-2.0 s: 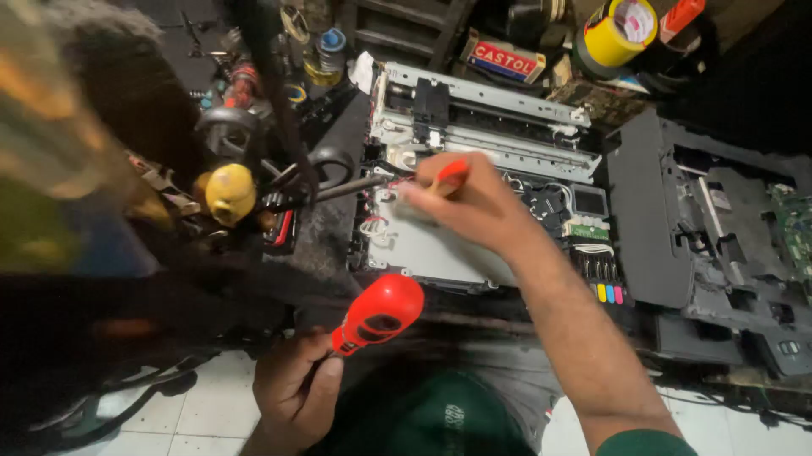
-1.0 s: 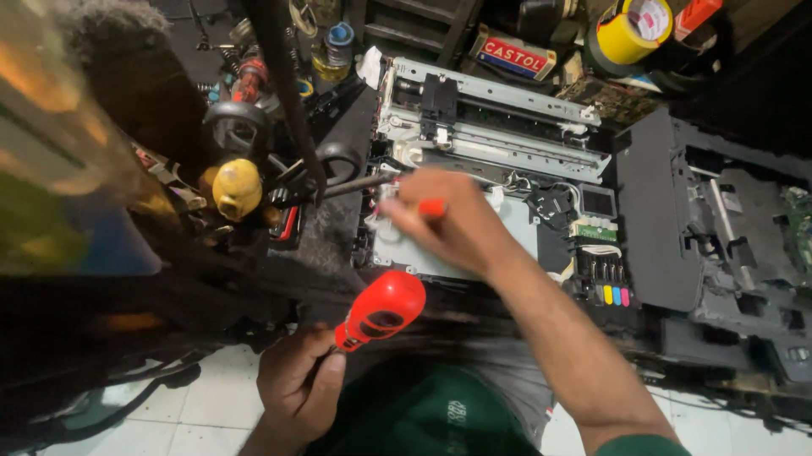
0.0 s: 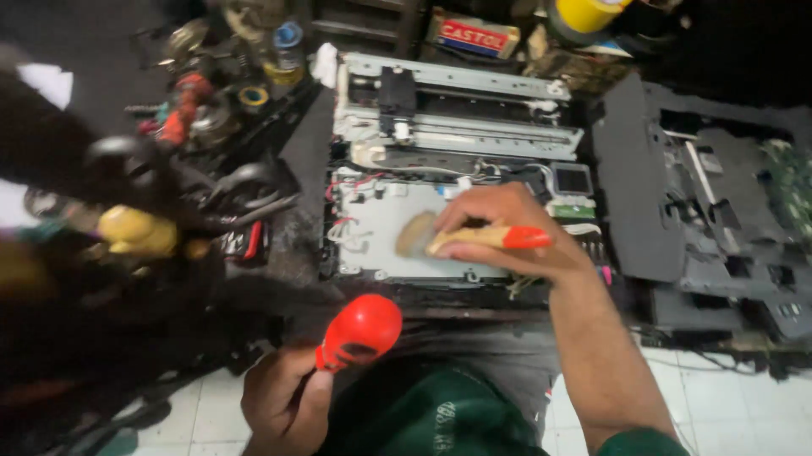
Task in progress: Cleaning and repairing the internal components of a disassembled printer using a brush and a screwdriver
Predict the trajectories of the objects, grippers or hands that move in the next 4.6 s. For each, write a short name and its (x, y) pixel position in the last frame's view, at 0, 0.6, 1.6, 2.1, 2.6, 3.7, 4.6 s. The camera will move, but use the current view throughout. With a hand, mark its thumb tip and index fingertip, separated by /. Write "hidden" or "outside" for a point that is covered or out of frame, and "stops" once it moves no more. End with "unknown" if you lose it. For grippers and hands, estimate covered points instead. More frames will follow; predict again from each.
wooden paintbrush with red tip: (467, 237) (580, 224) (542, 247) (752, 378) (606, 215) (587, 231) (687, 348)
red-handled screwdriver: (353, 339) (359, 329) (355, 294) (351, 284) (379, 278) (356, 254) (529, 228)
left hand: (319, 371)/(335, 360) (336, 355)/(351, 328) (336, 334)/(351, 315) (339, 324)/(355, 308) (357, 329)/(368, 311) (344, 324)/(350, 295) (496, 294)/(480, 235)
right hand: (439, 255)/(440, 244) (541, 219)/(546, 215) (509, 228)/(523, 246) (755, 336)/(724, 334) (604, 219)/(564, 209) (536, 239)/(538, 226) (708, 334)/(675, 326)

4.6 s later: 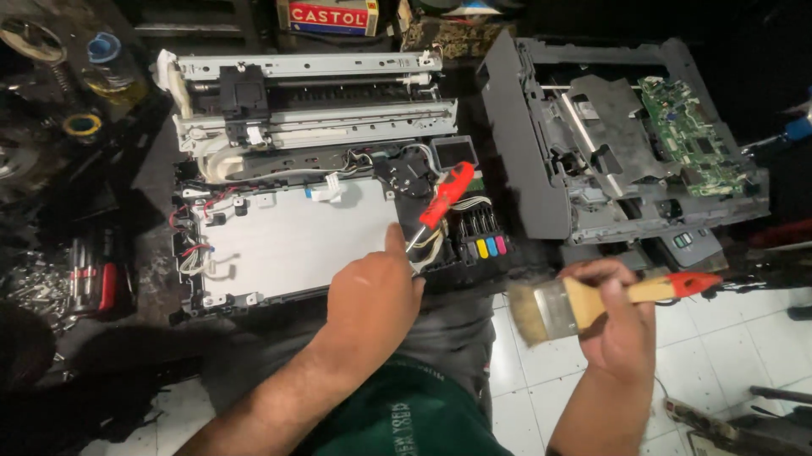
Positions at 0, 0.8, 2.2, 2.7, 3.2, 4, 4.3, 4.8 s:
wooden paintbrush with red tip: (596, 300) (563, 301) (545, 314) (459, 274) (491, 295) (372, 203) (405, 183) (351, 156)
red-handled screwdriver: (436, 210) (451, 195) (449, 206) (463, 169) (461, 173) (474, 245) (472, 243) (438, 303)
left hand: (416, 284)/(390, 227) (407, 253)/(400, 253) (394, 244)/(391, 241) (417, 196)/(413, 196) (413, 184)/(410, 189) (422, 301)/(438, 283) (431, 295)/(438, 282) (383, 361)/(398, 325)
right hand: (610, 283)/(585, 280) (544, 293)/(539, 279) (522, 310)/(521, 296) (429, 262)/(439, 255) (439, 304)/(449, 296) (350, 226)/(363, 209) (373, 207)/(373, 192) (314, 112)/(317, 135)

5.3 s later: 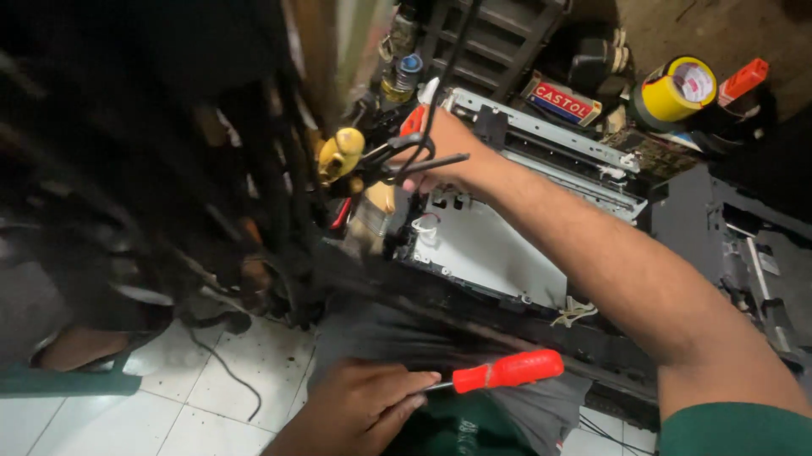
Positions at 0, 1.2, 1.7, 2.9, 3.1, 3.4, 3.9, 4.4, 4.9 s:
wooden paintbrush with red tip: (381, 196) (403, 194) (403, 194) (395, 192) (393, 195) (386, 202) (393, 205) (637, 313) outside
red-handled screwdriver: (482, 376) (590, 379) (541, 340) (571, 378) (570, 376) (567, 377) (565, 386) (718, 354) outside
left hand: (423, 397)/(437, 376) (470, 391)/(474, 385) (410, 272)/(398, 237) (396, 227)/(387, 195) (396, 229)/(380, 213) (380, 235)/(364, 212) (401, 254)/(374, 212) (594, 369)/(566, 345) (517, 301)/(533, 215)
right hand: (383, 157)/(403, 167) (596, 401)/(592, 372) (513, 339)/(519, 289) (542, 374)/(543, 329) (541, 374)/(542, 330) (540, 373)/(538, 333) (540, 382)/(528, 358) (674, 365)/(665, 302) outside

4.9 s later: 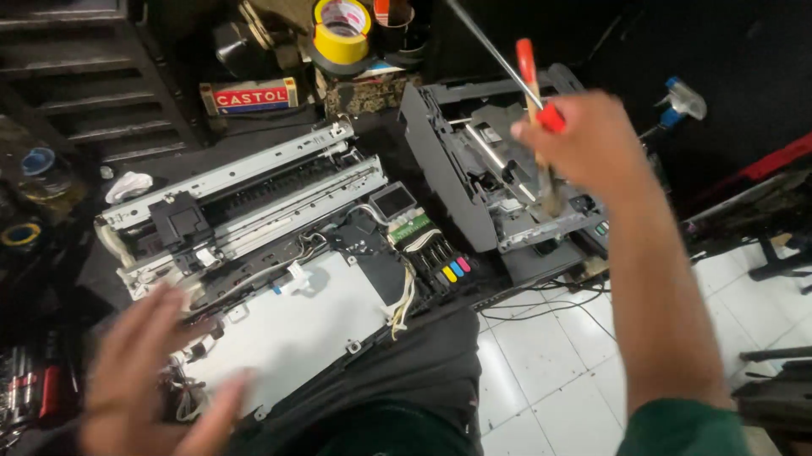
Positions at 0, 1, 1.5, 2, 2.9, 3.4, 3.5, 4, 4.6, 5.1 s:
red-handled screwdriver: (543, 111) (461, 349) (442, 334) (436, 349) (415, 297) (423, 269) (423, 265) (457, 296) (447, 261) (439, 266)
open printer chassis: (279, 263) (282, 264) (283, 267) (290, 291) (279, 275) (288, 269) (290, 267) (283, 273) (274, 260) (272, 257)
left hand: (245, 374)/(180, 292) (51, 251)/(91, 219) (48, 210)/(109, 197) (12, 279)/(92, 261) (57, 291)/(42, 285) (80, 335)/(50, 325) (87, 352)/(52, 335) (80, 433)/(87, 384) (138, 442)/(107, 411) (220, 401)/(118, 394)
right hand: (517, 139)/(537, 153) (436, 363)/(442, 390) (416, 344)/(421, 310) (414, 356)/(414, 372) (397, 303)/(397, 295) (405, 277)/(403, 274) (405, 273)/(406, 275) (432, 298)/(428, 269) (423, 268)/(414, 248) (436, 281)/(443, 240)

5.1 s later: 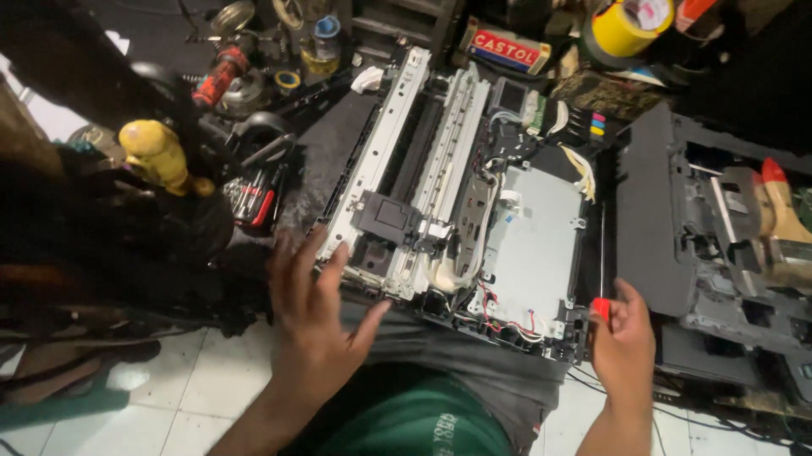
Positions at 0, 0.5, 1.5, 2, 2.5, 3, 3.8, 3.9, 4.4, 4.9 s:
red-handled screwdriver: (601, 301) (585, 281) stops
left hand: (389, 299)/(344, 248) (398, 295)/(355, 221) (401, 298)/(350, 216) stops
right hand: (592, 314)/(619, 280) (602, 298)/(596, 255) (496, 60)/(480, 45) (474, 63)/(454, 55) (480, 59)/(468, 62) (473, 65)/(464, 62) (487, 46)/(475, 55) (473, 48)/(478, 54) (471, 61)/(494, 61) (470, 59)/(480, 69)

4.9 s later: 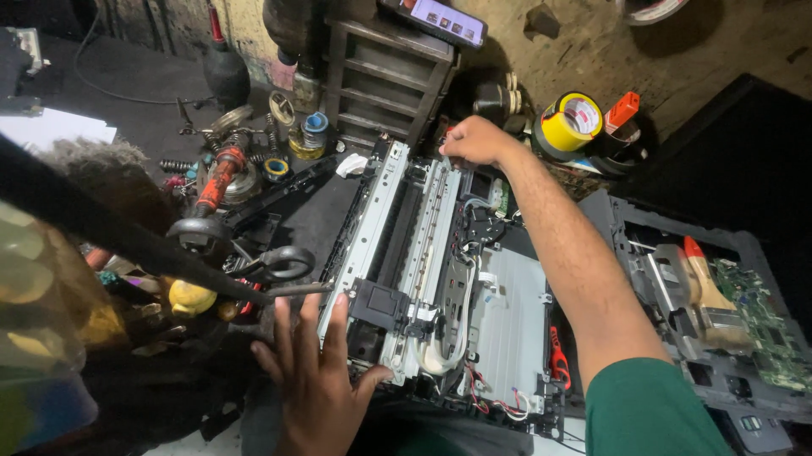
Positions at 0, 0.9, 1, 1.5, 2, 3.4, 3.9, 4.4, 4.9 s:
left hand: (394, 375)/(344, 300) (391, 379)/(341, 300) (394, 376)/(339, 301) (391, 376)/(337, 300) (389, 395)/(353, 314) (389, 408)/(387, 380) (391, 402)/(390, 370) (385, 396)/(374, 371) (380, 387)/(378, 382)
right hand: (441, 151)/(451, 160) (450, 152)/(441, 154) (450, 152)/(442, 154) (448, 150)/(440, 152) (461, 157)/(450, 149) (396, 406)/(409, 403) outside/(427, 404) (414, 416)/(418, 369) (408, 380)/(427, 398)

